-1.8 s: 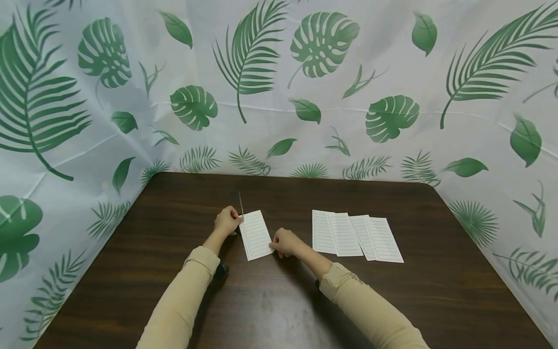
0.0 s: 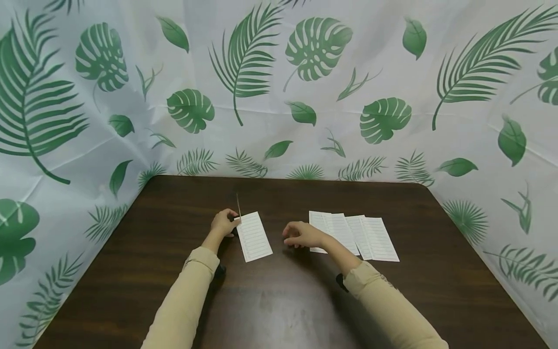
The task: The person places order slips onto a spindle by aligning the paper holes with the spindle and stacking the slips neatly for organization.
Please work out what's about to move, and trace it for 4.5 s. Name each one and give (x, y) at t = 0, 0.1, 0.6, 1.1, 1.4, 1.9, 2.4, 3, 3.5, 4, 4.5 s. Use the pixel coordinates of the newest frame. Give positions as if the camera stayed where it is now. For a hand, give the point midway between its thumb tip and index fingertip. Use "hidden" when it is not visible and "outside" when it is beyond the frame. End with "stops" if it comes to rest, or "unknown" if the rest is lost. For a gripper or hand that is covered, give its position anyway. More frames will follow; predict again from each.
white lined order slip: (320, 222) (320, 222) (320, 222) (319, 232) (317, 233) (314, 233) (309, 236) (305, 235) (307, 225) (294, 216) (303, 237)
right hand: (294, 238) (297, 236) (321, 223) (323, 229) (321, 231) (314, 231) (309, 232) (314, 221) (314, 222) (302, 229) (317, 230)

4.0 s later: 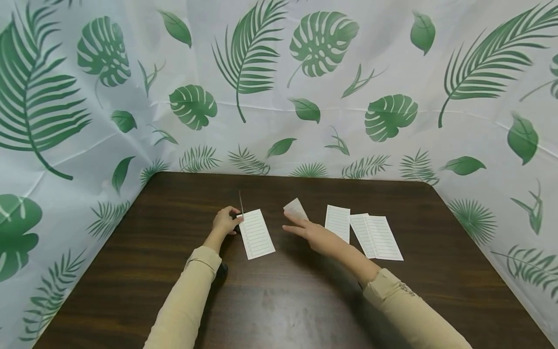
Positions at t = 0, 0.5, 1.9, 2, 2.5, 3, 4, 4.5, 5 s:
white lined order slip: (299, 215) (309, 236) (313, 235) (314, 235) (317, 229) (318, 223) (299, 217) (290, 220) (278, 225)
left hand: (251, 216) (251, 215) (251, 215) (251, 216) (251, 216) (252, 215) (245, 209) (251, 213) (272, 213)
right hand: (305, 227) (320, 229) (329, 228) (328, 230) (333, 232) (337, 229) (317, 224) (307, 225) (295, 230)

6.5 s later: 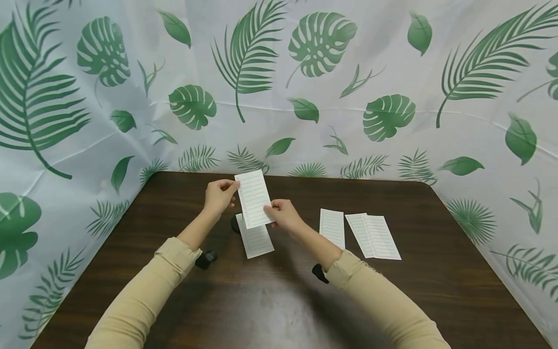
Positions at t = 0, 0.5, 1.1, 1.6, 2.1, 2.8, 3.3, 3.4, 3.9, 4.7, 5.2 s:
white lined order slip: (255, 199) (253, 200) (253, 203) (253, 203) (253, 203) (253, 209) (252, 218) (252, 219) (253, 225) (255, 230) (256, 232)
left hand: (249, 183) (250, 187) (251, 188) (250, 188) (250, 188) (249, 194) (248, 201) (247, 203) (248, 209) (249, 217) (249, 218)
right hand: (274, 210) (272, 209) (271, 211) (271, 213) (272, 215) (277, 220) (278, 231) (278, 232) (280, 237) (281, 243) (280, 242)

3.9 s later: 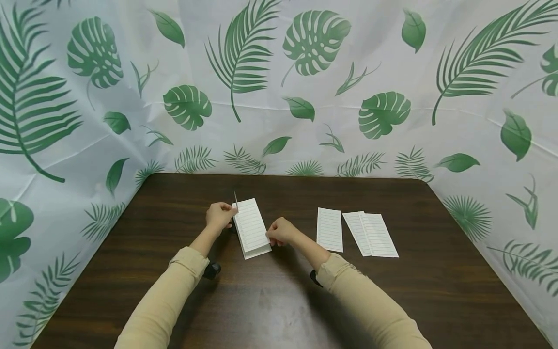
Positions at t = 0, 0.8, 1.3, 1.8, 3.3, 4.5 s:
right hand: (277, 237) (278, 243) (277, 242) (278, 242) (287, 240) (335, 222)

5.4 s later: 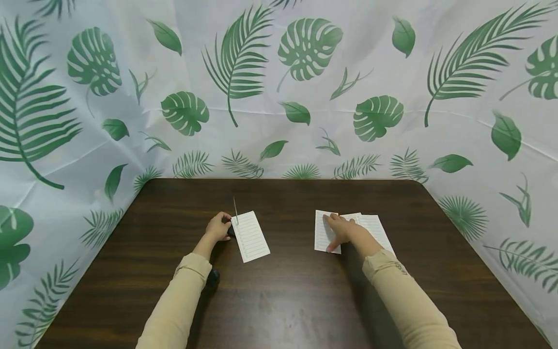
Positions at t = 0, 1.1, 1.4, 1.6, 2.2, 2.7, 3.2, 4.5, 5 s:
white lined order slip: (327, 232) (327, 234) (324, 231) (320, 228) (319, 226) (318, 224) (306, 214) (276, 220) (272, 210)
left hand: (241, 220) (241, 220) (240, 221) (241, 220) (241, 220) (240, 220) (241, 219) (268, 208) (268, 198)
right hand: (335, 233) (329, 229) (329, 227) (334, 221) (338, 228) (337, 237) (327, 228) (297, 233) (294, 226)

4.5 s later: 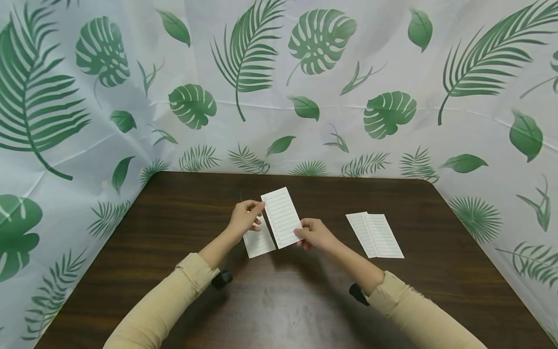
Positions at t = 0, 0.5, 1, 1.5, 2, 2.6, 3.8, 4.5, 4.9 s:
white lined order slip: (282, 217) (279, 207) (269, 199) (260, 195) (253, 199) stops
left hand: (274, 204) (275, 195) (264, 185) (253, 178) (249, 185) stops
right hand: (304, 231) (301, 224) (294, 218) (284, 214) (278, 217) (275, 219) stops

